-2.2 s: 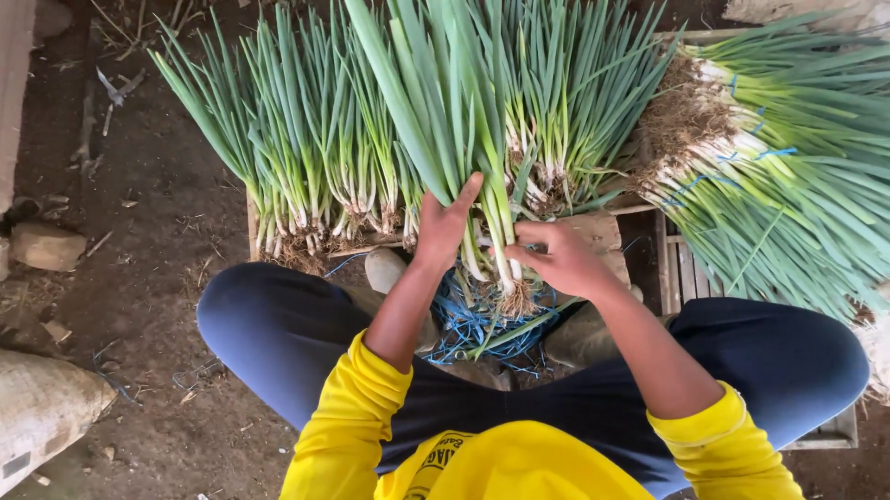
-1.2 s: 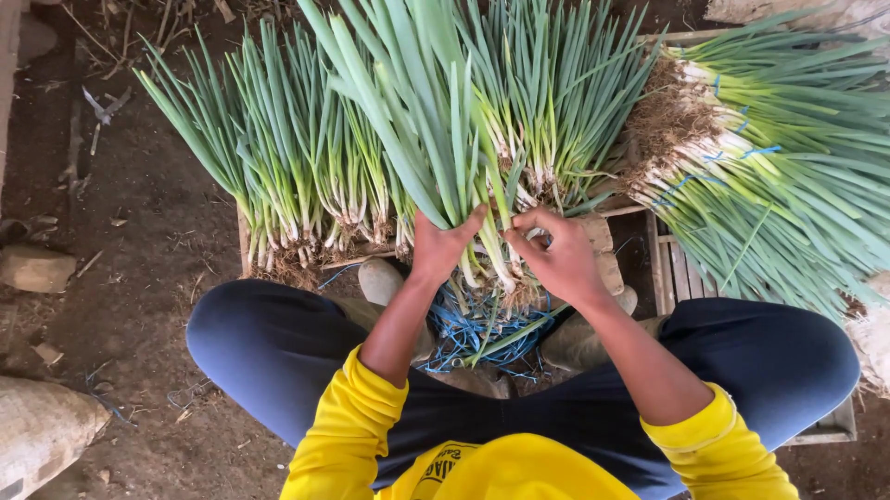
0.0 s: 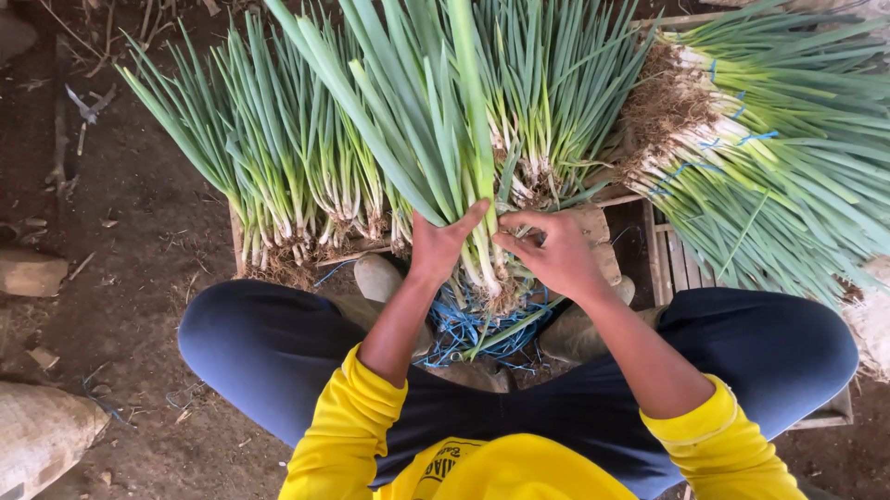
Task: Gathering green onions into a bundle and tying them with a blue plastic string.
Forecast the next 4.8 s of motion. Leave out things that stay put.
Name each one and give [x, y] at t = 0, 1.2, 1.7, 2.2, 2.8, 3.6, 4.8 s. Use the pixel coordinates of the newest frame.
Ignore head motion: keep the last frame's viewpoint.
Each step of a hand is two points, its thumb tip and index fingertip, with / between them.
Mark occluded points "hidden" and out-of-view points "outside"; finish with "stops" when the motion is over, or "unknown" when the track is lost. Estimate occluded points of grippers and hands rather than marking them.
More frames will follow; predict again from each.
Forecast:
bunch of green onions: [444, 131] [429, 136] [426, 136] [419, 139] [410, 131] [393, 130] [385, 132]
left hand: [484, 224]/[456, 194] [493, 217]/[456, 177] [492, 217]/[452, 177] [488, 217]/[445, 179] [475, 203]/[432, 179] [457, 176]/[421, 195] [455, 174]/[395, 172]
right hand: [498, 233]/[497, 220] [504, 218]/[503, 218] [506, 219]/[507, 217] [508, 220]/[513, 220] [507, 227]/[502, 215] [512, 233]/[515, 232] [522, 240]/[520, 230]

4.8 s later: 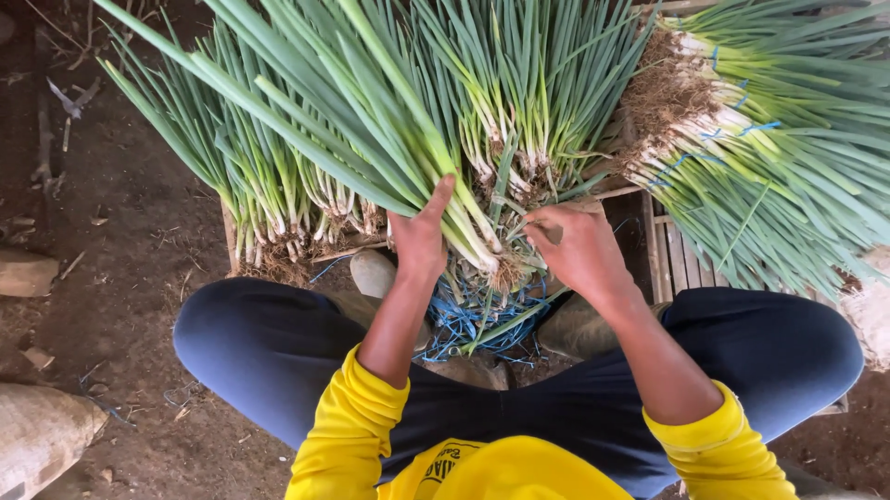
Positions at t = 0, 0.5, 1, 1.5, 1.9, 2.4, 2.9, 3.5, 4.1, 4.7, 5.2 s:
bunch of green onions: [382, 121] [396, 134] [385, 144] [386, 143] [378, 137] [360, 126] [392, 121] [423, 120] [418, 133] [425, 124] [433, 116]
left hand: [456, 164]/[393, 162] [478, 201]/[423, 175] [486, 205]/[433, 178] [486, 205]/[435, 175] [467, 192]/[411, 170] [437, 146]/[376, 168] [466, 184]/[410, 154] [476, 155]/[427, 186] [443, 169]/[448, 181] [431, 145]/[440, 169] [481, 176]/[425, 173]
right hand: [526, 231]/[523, 221] [502, 243]/[508, 230] [511, 223]/[512, 225] [514, 228]/[514, 225] [522, 230]/[529, 219] [552, 249]/[547, 254] [528, 224]/[525, 215] [485, 251]/[485, 231] [489, 259]/[489, 235] [486, 261]/[487, 238] [488, 264]/[496, 240]

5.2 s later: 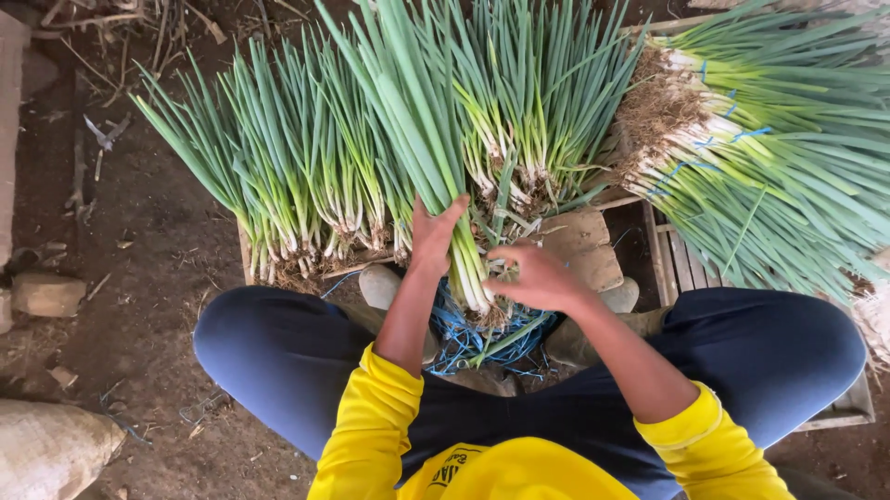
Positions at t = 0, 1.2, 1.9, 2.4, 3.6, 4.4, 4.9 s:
bunch of green onions: [424, 142] [529, 133] [591, 181] [572, 176] [507, 141] [540, 150] [596, 160]
left hand: [472, 195]/[421, 196] [499, 270]/[486, 224] [541, 309]/[512, 269] [539, 269]/[543, 287] [517, 239]/[518, 236] [534, 280]/[545, 282] [547, 306]/[546, 299]
right hand: [484, 277]/[491, 255] [462, 217]/[496, 228] [514, 232]/[537, 256] [528, 246]/[539, 235] [534, 298]/[538, 299] [519, 247]/[529, 223] [527, 222]/[532, 212]

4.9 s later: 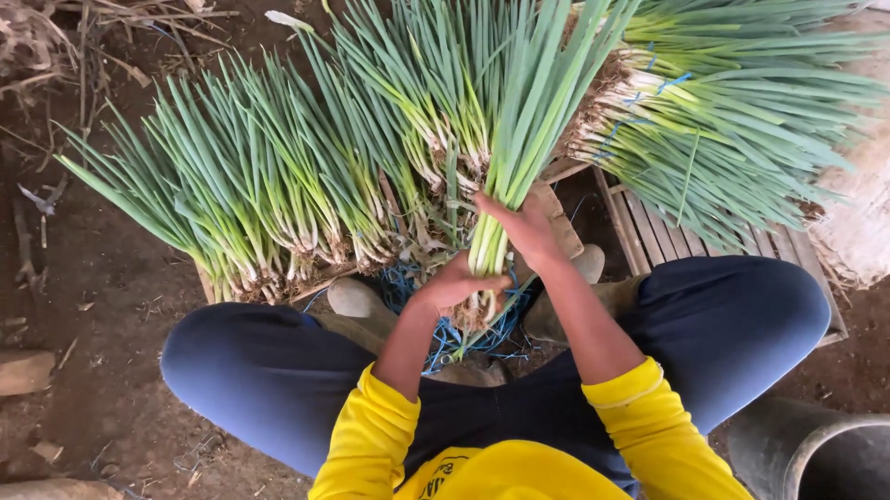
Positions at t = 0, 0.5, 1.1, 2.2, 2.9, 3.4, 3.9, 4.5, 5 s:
bunch of green onions: [530, 129] [460, 129] [473, 135] [463, 140] [415, 138] [421, 135] [478, 136] [603, 164] [568, 147]
blue plastic string: hidden hidden hidden hidden [498, 219] [494, 226] [519, 231] [492, 196] [471, 239]
left hand: [510, 280]/[510, 274] [496, 219]/[489, 239] [488, 249]/[479, 244] [485, 240]/[482, 239] [465, 219]/[462, 217] [468, 222]/[466, 222] [455, 210]/[485, 235] [503, 239]/[483, 207] [484, 227]/[488, 198]
right hand: [476, 202]/[482, 192] [583, 173]/[500, 167] [477, 220]/[481, 169] [479, 214]/[477, 174] [532, 187]/[520, 198] [493, 224]/[491, 222] [509, 199]/[514, 195] [488, 216]/[489, 202] [499, 232]/[495, 198]

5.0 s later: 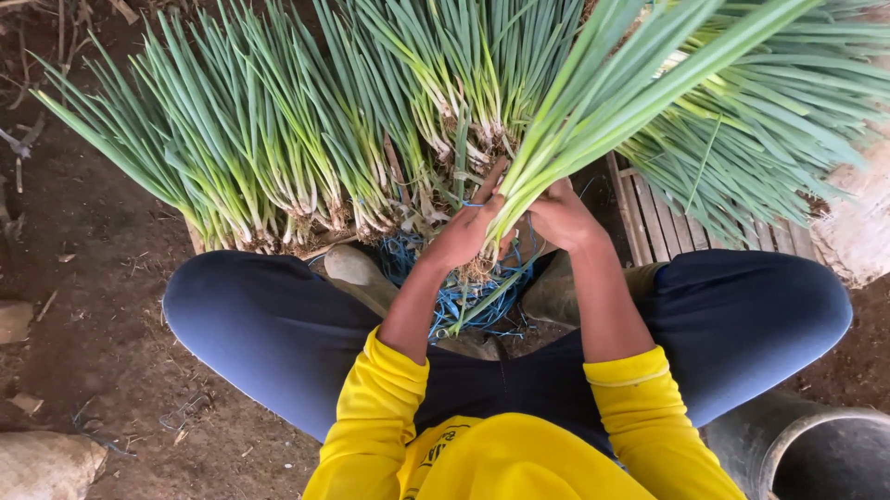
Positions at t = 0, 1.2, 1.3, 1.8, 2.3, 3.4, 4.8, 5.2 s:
bunch of green onions: [588, 114] [573, 104] [571, 104] [578, 107] [518, 96] [489, 110] [496, 110] [498, 110]
blue plastic string: [478, 206] [513, 209] [535, 221] [495, 211] [467, 178] [481, 207] stops
left hand: [496, 191]/[500, 163] [500, 195]/[500, 155] [498, 196]/[492, 152] [498, 199]/[507, 166] [468, 181]/[494, 231] [458, 198]/[471, 213] [474, 202]/[476, 193] [475, 198]/[478, 197]
right hand: [508, 201]/[505, 165] [511, 198]/[508, 176] [514, 198]/[511, 173] [510, 201]/[507, 178] [504, 205]/[503, 195] [481, 204]/[483, 197] [483, 202]/[489, 194] [488, 205]/[485, 197]

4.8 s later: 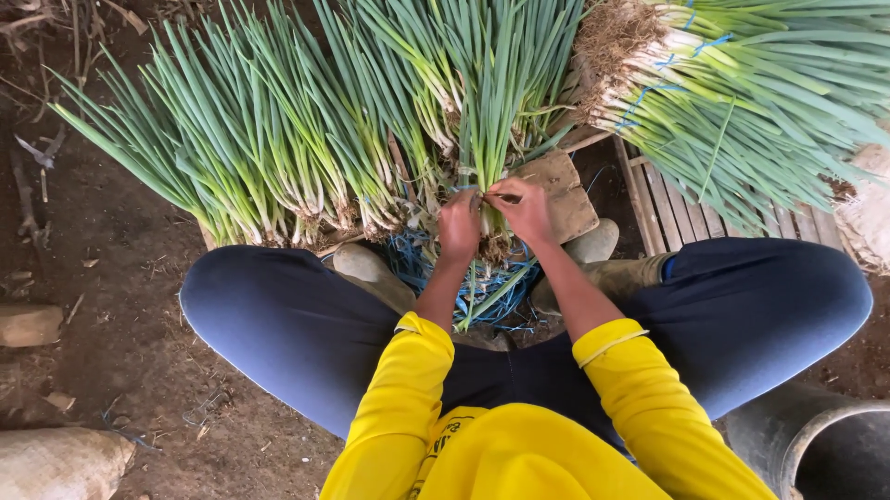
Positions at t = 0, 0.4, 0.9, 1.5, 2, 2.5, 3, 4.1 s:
bunch of green onions: [494, 104] [495, 104] [497, 102] [498, 98] [496, 101] [496, 106] [497, 108] [497, 125]
blue plastic string: [481, 196] [481, 195] [488, 195] [492, 190] [490, 194] [493, 204] [488, 206] [479, 217]
left hand: [476, 197]/[478, 188] [477, 193]/[479, 191] [483, 192]/[481, 194] [484, 201]/[492, 188] [485, 200]/[488, 192] [484, 201]/[490, 204] [481, 206]/[486, 206] [459, 215]/[462, 214]
right hand: [485, 196]/[490, 188] [490, 199]/[487, 192] [492, 201]/[486, 191] [490, 200]/[489, 193] [495, 197]/[494, 192] [498, 207]/[498, 196] [494, 211]/[492, 206] [491, 219]/[495, 221]

